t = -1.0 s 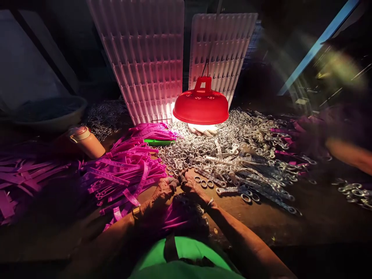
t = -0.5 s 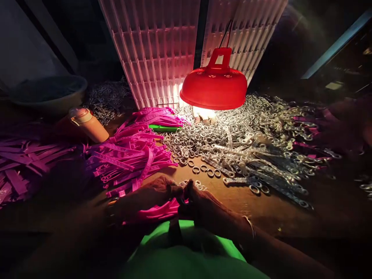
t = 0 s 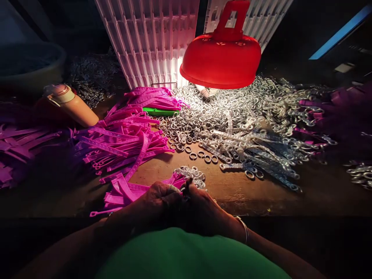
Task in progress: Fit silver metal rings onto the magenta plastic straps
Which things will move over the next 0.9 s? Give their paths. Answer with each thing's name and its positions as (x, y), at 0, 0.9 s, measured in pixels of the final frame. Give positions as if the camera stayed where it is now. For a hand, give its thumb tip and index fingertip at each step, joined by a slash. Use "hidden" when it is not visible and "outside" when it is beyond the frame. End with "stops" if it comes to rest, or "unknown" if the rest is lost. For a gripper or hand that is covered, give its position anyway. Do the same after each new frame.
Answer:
left hand: (184, 195)/(179, 209) (165, 163)/(166, 164)

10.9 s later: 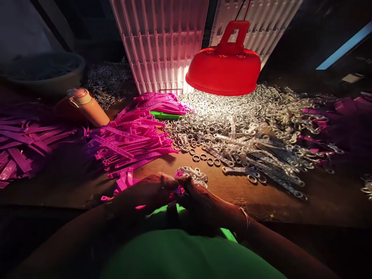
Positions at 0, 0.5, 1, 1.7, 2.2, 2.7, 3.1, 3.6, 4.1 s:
magenta plastic strap: (141, 207) (145, 190) (142, 195) (139, 186) (148, 195) hidden hidden hidden hidden
silver metal ring: hidden (188, 183) (185, 191) hidden hidden hidden hidden hidden hidden
left hand: (183, 182)/(174, 196) (186, 179)/(180, 195) (186, 192)/(182, 206) (183, 175)/(175, 186) (163, 184)/(163, 187) unknown

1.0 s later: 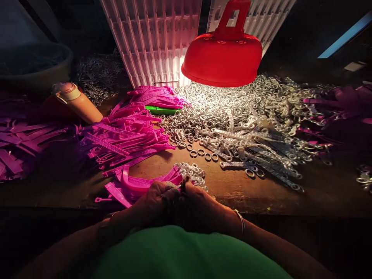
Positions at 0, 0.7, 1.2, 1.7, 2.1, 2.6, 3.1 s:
magenta plastic strap: (137, 194) (134, 186) (145, 193) hidden hidden hidden hidden
left hand: (182, 190)/(178, 204) (178, 173)/(171, 184) (159, 181)/(161, 183) unknown
right hand: (183, 202)/(183, 203) (179, 182)/(181, 179) (186, 140)/(185, 137) (190, 142)/(188, 137) (196, 153)/(190, 148) (194, 154)/(189, 151) (193, 153)/(188, 150)

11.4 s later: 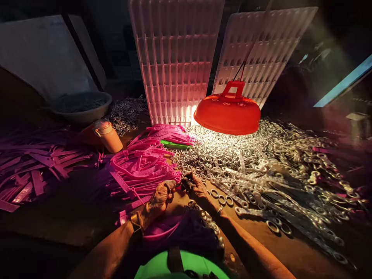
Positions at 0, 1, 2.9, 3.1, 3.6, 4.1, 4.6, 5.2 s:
magenta plastic strap: hidden (156, 215) (156, 228) hidden hidden hidden hidden hidden
silver metal ring: (184, 182) (180, 189) (193, 222) hidden hidden hidden hidden hidden
right hand: (183, 179)/(182, 181) (184, 194)/(183, 195) (196, 222)/(192, 213) (204, 200)/(203, 191) (193, 196)/(189, 186) (194, 203)/(188, 190) (189, 202)/(185, 191) (187, 202)/(184, 190)

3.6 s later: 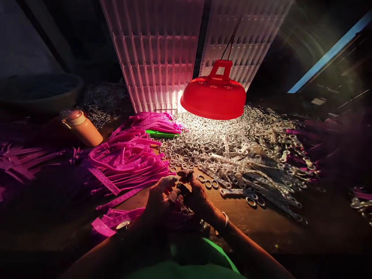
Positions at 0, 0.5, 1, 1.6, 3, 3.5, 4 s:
left hand: (179, 191)/(179, 181) (178, 197)/(181, 188) (176, 193)/(177, 183) (181, 192)/(179, 183) (182, 193)/(190, 191) (187, 195)/(193, 188) (174, 193)/(178, 184)
right hand: (181, 185)/(177, 175) (182, 191)/(175, 180) (176, 191)/(172, 181) (174, 192)/(171, 180) (178, 188)/(175, 175) (175, 190)/(170, 177) (179, 196)/(175, 178)

